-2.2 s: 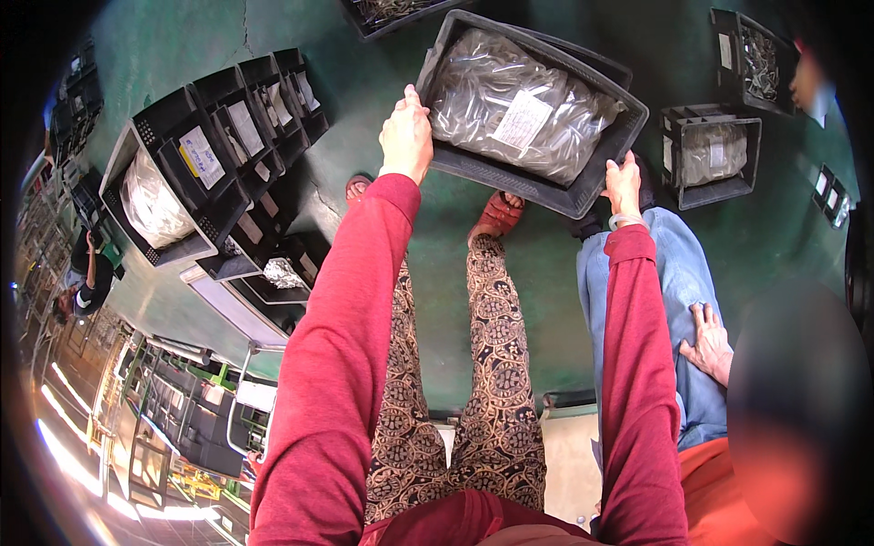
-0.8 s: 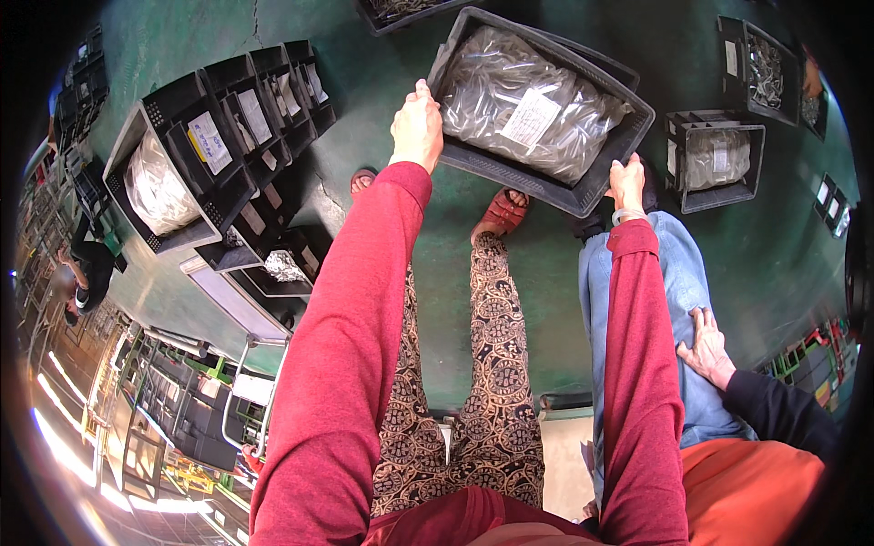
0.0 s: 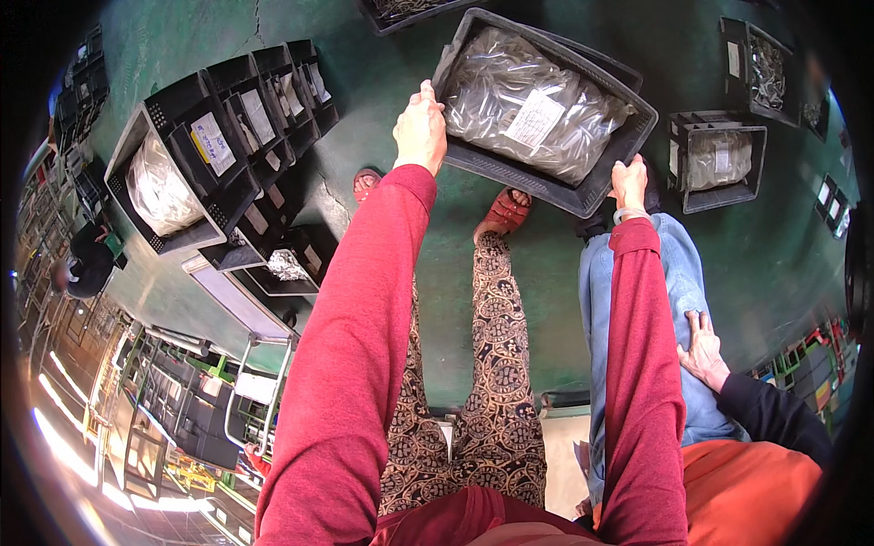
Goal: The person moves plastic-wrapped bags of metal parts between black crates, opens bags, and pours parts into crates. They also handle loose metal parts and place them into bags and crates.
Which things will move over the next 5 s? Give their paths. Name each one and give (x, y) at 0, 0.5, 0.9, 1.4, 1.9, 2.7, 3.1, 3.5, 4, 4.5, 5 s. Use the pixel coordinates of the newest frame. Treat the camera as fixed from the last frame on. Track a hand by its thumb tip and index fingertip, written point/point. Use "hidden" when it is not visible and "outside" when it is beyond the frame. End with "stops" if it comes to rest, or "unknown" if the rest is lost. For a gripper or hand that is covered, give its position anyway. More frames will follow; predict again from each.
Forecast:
black crate holding a bag with a white label: (537, 111) (536, 111) (536, 110) (539, 109) (481, 271) (158, 362) (210, 334) (233, 292) (239, 253) (231, 261) (247, 250)
left hand: (431, 101)/(427, 83) (431, 101)/(426, 83) (431, 101)/(427, 84) (434, 105)/(429, 89) (366, 301)/(356, 266) (189, 353)/(184, 344) (208, 342)/(206, 324) (225, 319)/(225, 298) (169, 299)/(149, 288) (219, 279)/(200, 256) (210, 287)/(195, 264)
right hand: (618, 162)/(626, 155) (621, 162)/(628, 153) (621, 164)/(631, 153) (617, 161)/(627, 155) (605, 304)/(618, 279) (166, 453)/(133, 417) (279, 368)/(278, 330) (307, 284)/(310, 232) (298, 246)/(302, 214) (294, 247)/(300, 219) (300, 249)/(309, 218)

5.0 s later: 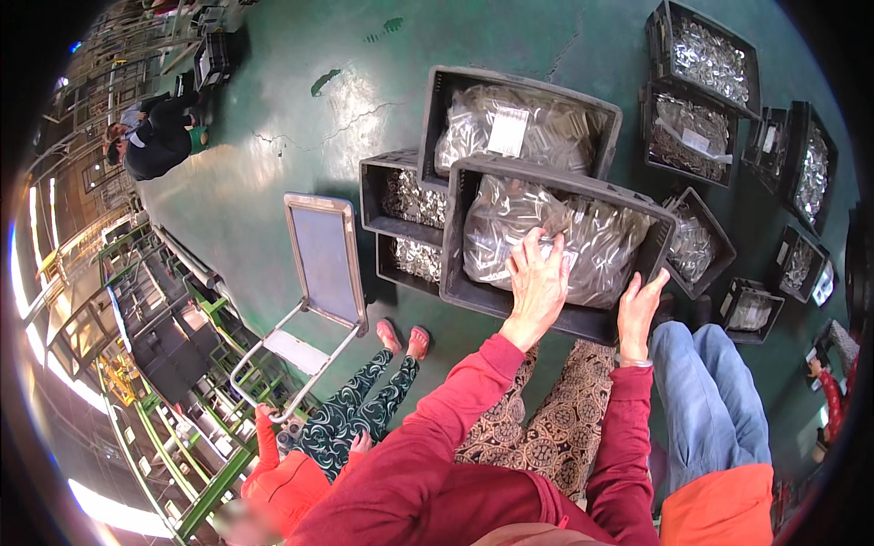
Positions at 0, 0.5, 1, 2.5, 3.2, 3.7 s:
black crate holding a bag with a white label: (554, 246) (556, 253) (558, 245) (521, 149) (540, 158) (540, 158)
left hand: (564, 259)/(560, 236) (532, 139)/(526, 124) (528, 156)/(534, 156) (382, 106)/(370, 101) (597, 199)/(565, 147) (373, 103)/(354, 91)
right hand: (640, 275)/(657, 264) (637, 276)/(653, 264) (630, 276)/(646, 264) (588, 196)/(614, 190) (698, 362)/(701, 351) (617, 322)/(627, 277)

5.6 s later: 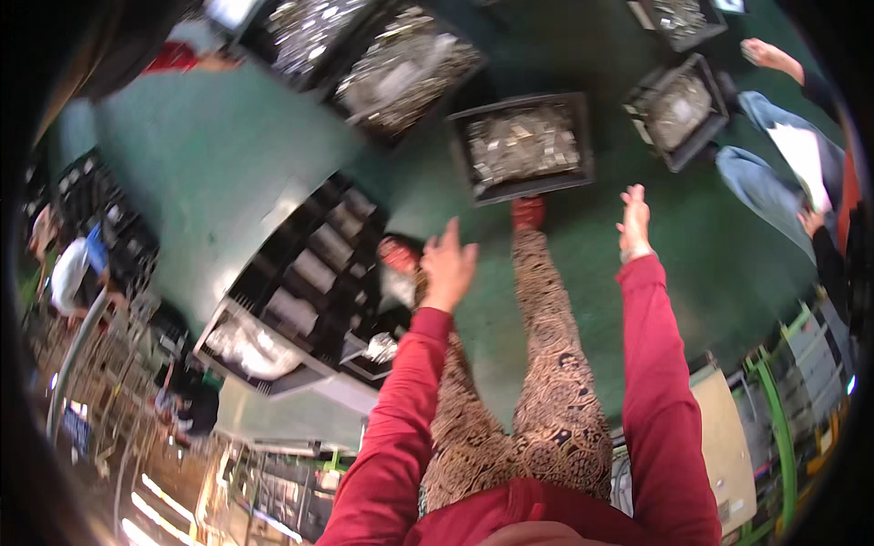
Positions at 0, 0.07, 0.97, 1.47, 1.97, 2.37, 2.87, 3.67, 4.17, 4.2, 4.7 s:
black plastic crate with a brown bottom: (523, 146) (523, 146) (523, 146) (523, 146) (523, 146) (523, 146) (523, 146) (524, 191) (565, 303) (566, 303) (578, 349)
clear plastic bag of flat metal parts: (523, 146) (523, 146) (523, 146) (523, 146) (523, 146) (523, 146) (523, 146) (529, 194) (568, 307) (572, 313) (616, 372)
left hand: (479, 255)/(463, 224) (476, 240)/(460, 216) (478, 378)/(457, 358) (480, 380)/(461, 358) (479, 381)/(462, 358) (481, 272)/(465, 240) (448, 220)/(437, 215) (455, 219)/(443, 210) (519, 375)/(482, 345) (525, 383)/(486, 352) (495, 440)/(456, 389)
right hand: (631, 189)/(627, 190) (638, 181)/(632, 182) (554, 369)/(571, 326) (557, 369)/(574, 326) (570, 338)/(574, 321) (624, 167)/(624, 163) (615, 147)/(625, 128) (598, 188)/(595, 173) (637, 285)/(633, 264) (638, 290)/(633, 271) (702, 343)/(710, 324)

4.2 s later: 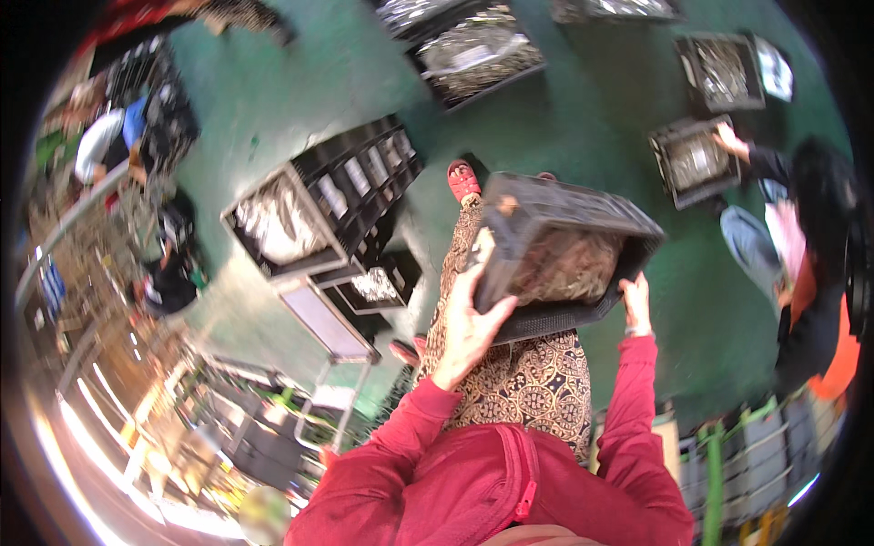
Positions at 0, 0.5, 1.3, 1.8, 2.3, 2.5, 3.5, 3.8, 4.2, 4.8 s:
black plastic crate with a brown bottom: (560, 257) (569, 285) (265, 244) (264, 242) (258, 252) (268, 247) (276, 243) (271, 247) (280, 256) (276, 241)
clear plastic bag of flat metal parts: (563, 268) (596, 310) (264, 244) (260, 248) (257, 259) (258, 257) (267, 249) (267, 253) (279, 250) (274, 238)
left hand: (515, 299)/(490, 265) (483, 329)/(462, 279) (226, 270)/(235, 269) (221, 267)/(225, 264) (229, 271)/(227, 262) (222, 269)/(226, 267) (226, 266)/(222, 268) (236, 279)/(235, 269) (236, 275)/(235, 278) (237, 262)/(242, 263)
right hand: (621, 283)/(621, 267) (669, 336)/(679, 323) (299, 255)/(309, 217) (319, 284)/(321, 249) (314, 290)/(318, 245) (309, 297)/(315, 249) (317, 287)/(326, 243) (323, 292)/(330, 247) (335, 286)/(337, 236) (314, 266)/(287, 232)

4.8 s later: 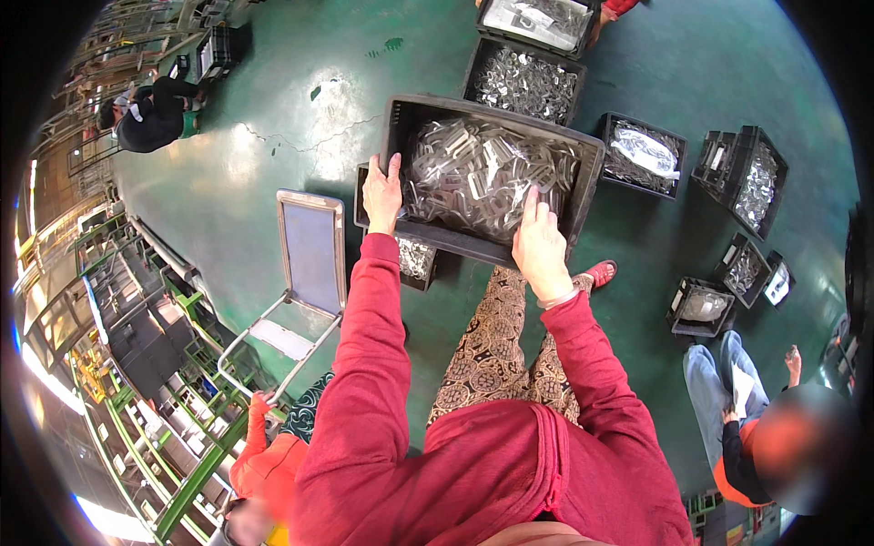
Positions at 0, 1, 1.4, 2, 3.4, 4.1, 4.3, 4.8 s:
clear plastic bag of flat metal parts: (485, 173) (485, 175) (482, 177) (459, 160) (477, 179) (462, 180) (485, 176) (509, 179)
left hand: (396, 155)/(377, 155) (489, 212)/(484, 181) (415, 205)/(409, 206) (387, 202)/(384, 194) (532, 251)/(525, 232) (450, 268)/(456, 220) (463, 186)/(448, 179) (472, 176)/(464, 186)
right hand: (526, 233)/(537, 190) (530, 255)/(531, 210) (518, 241)/(528, 212) (487, 219)/(495, 193) (497, 197)/(529, 186) (463, 215)/(471, 210) (474, 218)/(481, 208) (496, 238)/(507, 232)

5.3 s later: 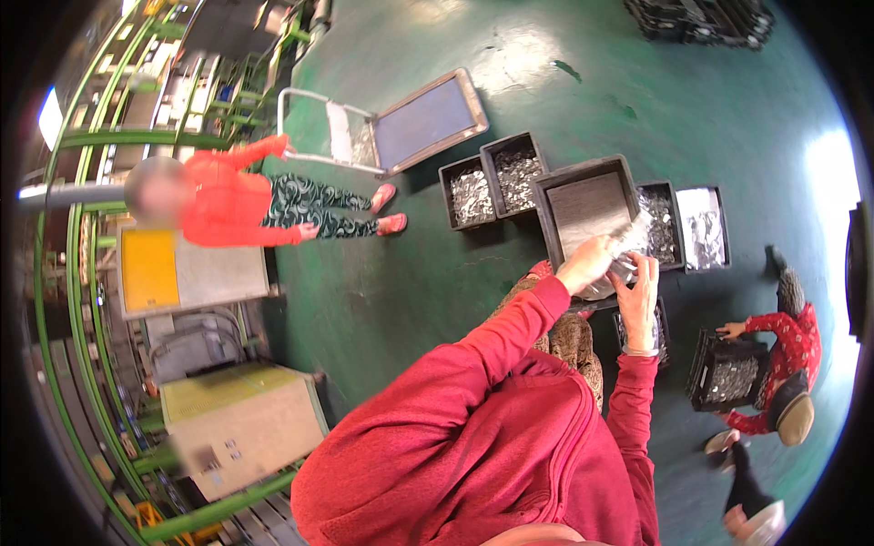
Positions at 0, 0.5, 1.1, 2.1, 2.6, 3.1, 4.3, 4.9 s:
clear plastic bag of flat metal parts: (615, 262) (595, 276) (592, 254) (596, 244) (587, 242) (592, 238) (594, 236) (586, 227)
left hand: (612, 242)/(609, 250) (610, 250)/(604, 251) (562, 236)/(569, 219) (573, 195)/(572, 188) (537, 162)/(543, 159) (549, 197)/(532, 187) (550, 134)/(549, 151) (564, 186)/(549, 197)
right hand: (615, 274)/(629, 257) (607, 276)/(607, 272) (575, 236)/(578, 230) (558, 203)/(560, 197) (574, 242)/(575, 241) (580, 252)/(585, 251) (589, 290)/(589, 287) (589, 277)/(591, 273)

